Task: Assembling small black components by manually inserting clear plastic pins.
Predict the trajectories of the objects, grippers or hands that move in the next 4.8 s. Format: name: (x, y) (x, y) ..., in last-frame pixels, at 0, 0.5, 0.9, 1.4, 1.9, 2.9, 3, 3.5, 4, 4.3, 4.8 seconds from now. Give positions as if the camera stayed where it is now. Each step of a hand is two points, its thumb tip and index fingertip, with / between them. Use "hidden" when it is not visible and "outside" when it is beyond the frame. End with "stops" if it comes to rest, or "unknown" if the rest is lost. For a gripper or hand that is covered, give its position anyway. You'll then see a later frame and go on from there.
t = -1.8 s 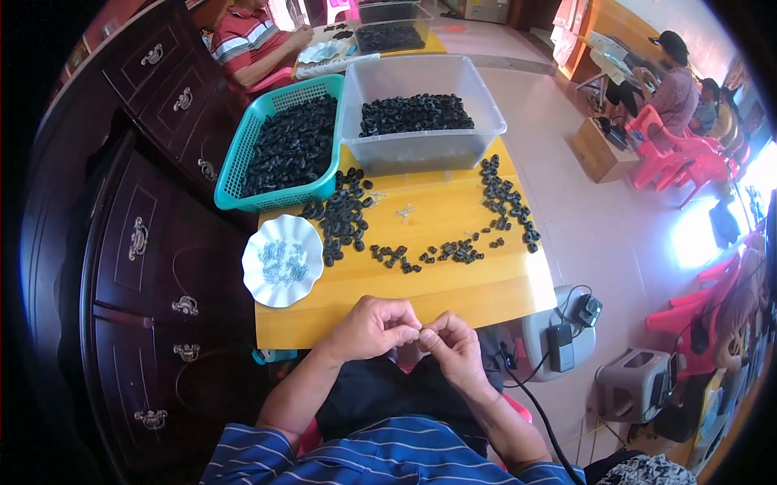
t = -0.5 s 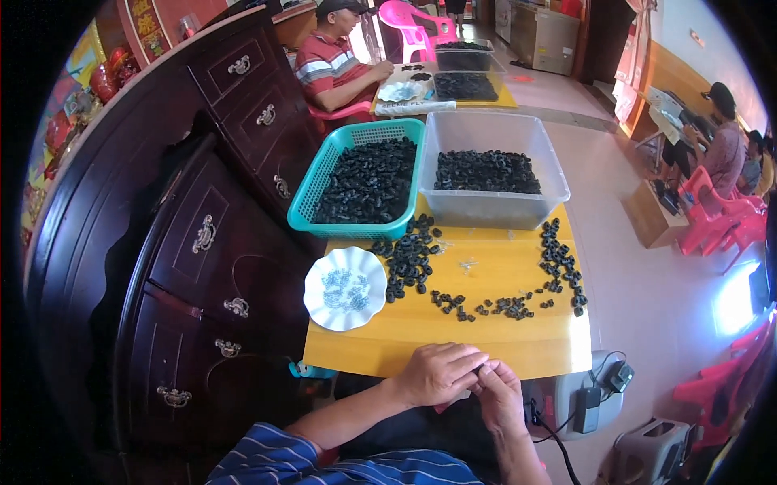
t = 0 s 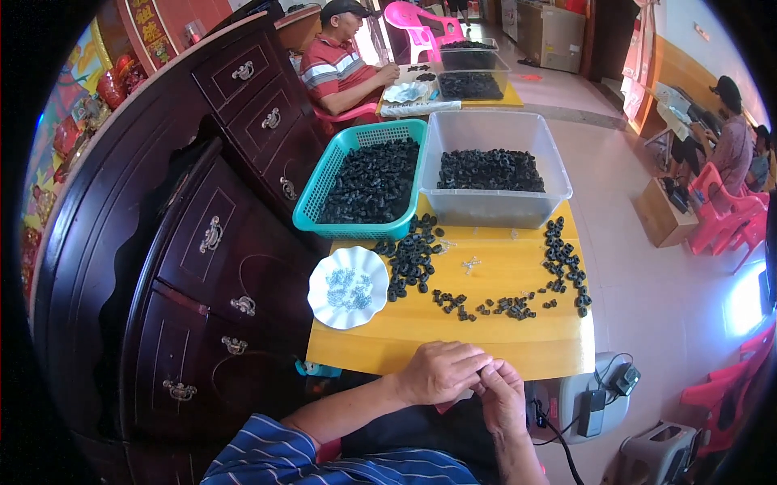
black oval plastic component: hidden hidden hidden hidden (496, 356) (486, 360) (486, 360) (489, 360) (478, 364) (471, 367) (461, 371)
left hand: (480, 375)/(489, 358) (456, 322)/(465, 303) (407, 246)/(412, 228) (432, 276)/(430, 268) (491, 360)/(491, 353) (522, 292)/(519, 290) (517, 291)/(514, 287) (470, 353)/(473, 348) (467, 365)/(468, 362) (466, 378)/(463, 370) (525, 300)/(526, 291)
right hand: (489, 367)/(486, 369) (488, 366)/(480, 364) (472, 372)/(464, 368) (468, 375)/(461, 370) (502, 358)/(484, 358) (491, 361)/(487, 352) (490, 361)/(487, 353) (498, 359)/(493, 353) (483, 366)/(478, 360) (474, 370)/(467, 368) (469, 370)/(465, 365)

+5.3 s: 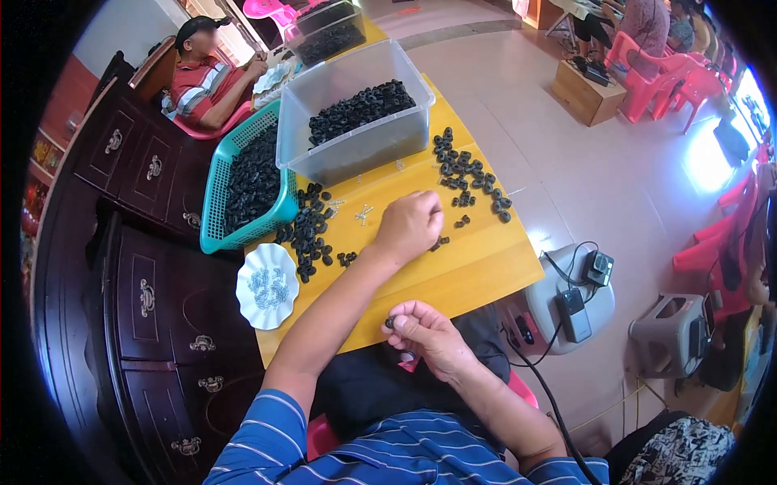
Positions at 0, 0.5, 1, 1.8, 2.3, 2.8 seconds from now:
black oval plastic component: (391, 321) (396, 319) (393, 327) (390, 340) (388, 331) hidden
left hand: (438, 214)/(435, 210) (371, 310)/(375, 307) (367, 330)/(368, 326) (382, 341)/(379, 345) (386, 340)/(374, 318) (394, 335)/(387, 324)
right hand: (399, 319)/(393, 315) (404, 318)/(396, 312) (399, 325)/(393, 323) (393, 344)/(390, 339) (398, 328)/(392, 328) (402, 326)/(396, 330)

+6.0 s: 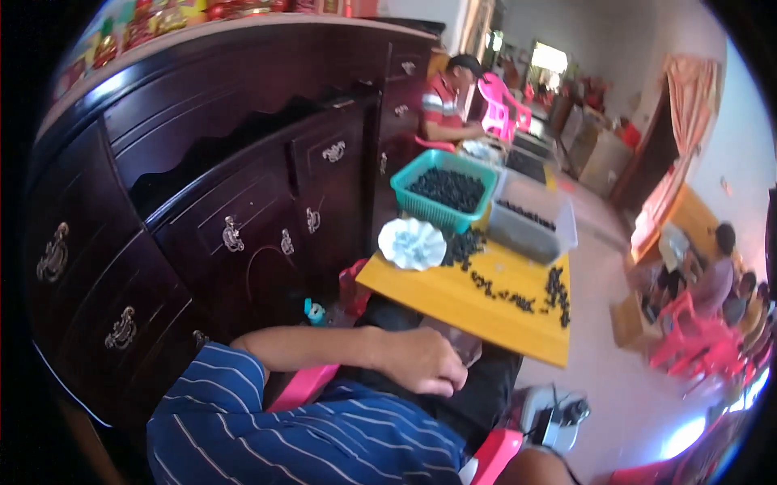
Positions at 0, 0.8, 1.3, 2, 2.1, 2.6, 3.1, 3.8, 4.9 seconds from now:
left hand: (448, 393)/(450, 386) (438, 386)/(443, 381) (456, 298)/(459, 284) (461, 292)/(463, 271) (458, 293)/(461, 271) (459, 289)/(460, 271) (461, 282)/(462, 271) (490, 321)/(495, 313) (491, 270)/(488, 268)

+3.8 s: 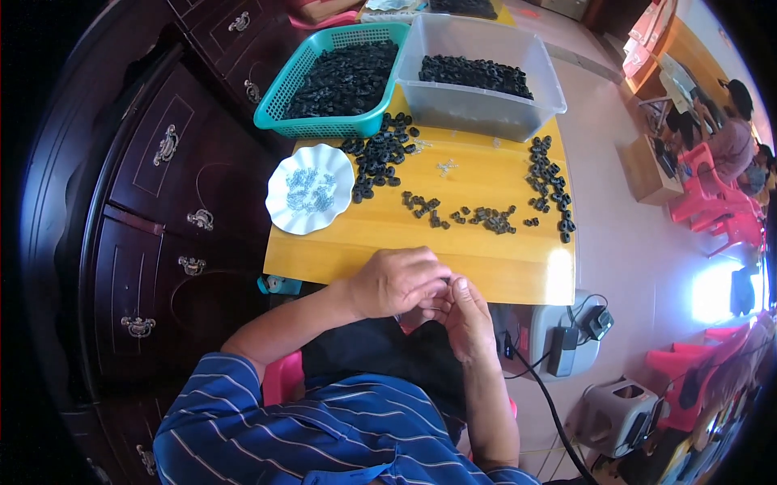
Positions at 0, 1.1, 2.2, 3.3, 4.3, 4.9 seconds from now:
black oval plastic component: (450, 280) (440, 284) (451, 288) (434, 291) stops
left hand: (441, 287)/(447, 274) (441, 173)/(436, 172) (439, 282)/(439, 279) (402, 215)/(404, 207) (428, 282)/(433, 280) (430, 285)/(431, 282)
right hand: (460, 279)/(438, 279) (446, 287)/(441, 279) (455, 291)/(454, 280) (443, 294)/(438, 286) stops

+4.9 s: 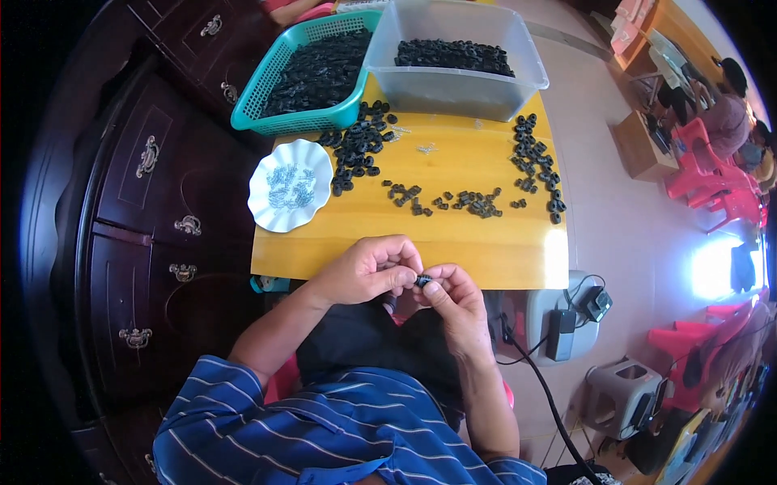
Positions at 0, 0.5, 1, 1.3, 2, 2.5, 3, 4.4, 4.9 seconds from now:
left hand: (413, 276)/(415, 272) (414, 279)/(418, 275) (417, 279)/(423, 269) (409, 278)/(416, 268) (407, 273)/(408, 269) (416, 276)/(416, 272) (415, 280)/(411, 281) (430, 283)/(440, 267) (419, 282)/(429, 265)
right hand: (429, 284)/(425, 277) (428, 285)/(424, 277) (436, 281)/(431, 272) (439, 278)/(436, 270) (437, 278)/(434, 268) (434, 282)/(430, 273) (428, 286)/(430, 279) (444, 280)/(437, 272) (432, 282)/(424, 274)

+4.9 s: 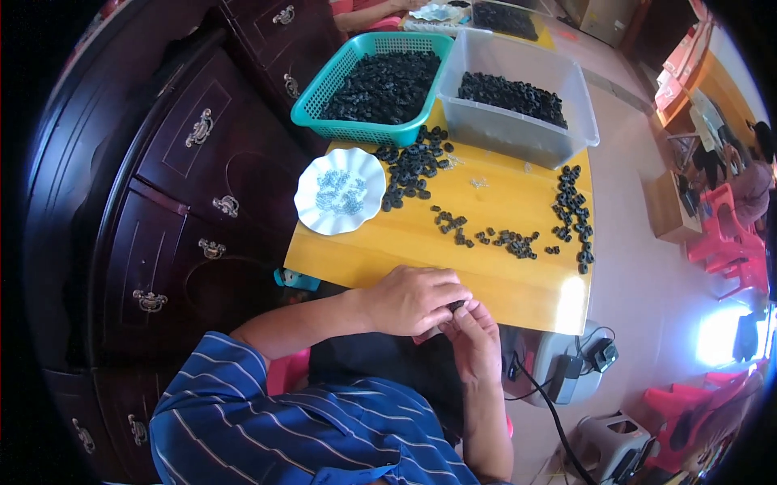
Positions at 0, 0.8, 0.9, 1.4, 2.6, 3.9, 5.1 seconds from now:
left hand: (452, 307)/(465, 294) (449, 189)/(452, 178) (459, 187)/(462, 176) (455, 186)/(450, 183) (419, 201)/(422, 195) (447, 297)/(455, 286) (466, 238)/(462, 235)
right hand: (462, 310)/(457, 301) (440, 317)/(436, 304) (440, 317)/(437, 304) (443, 316)/(438, 304) (440, 317)/(437, 304) (471, 306)/(456, 307) (450, 311)/(452, 313)

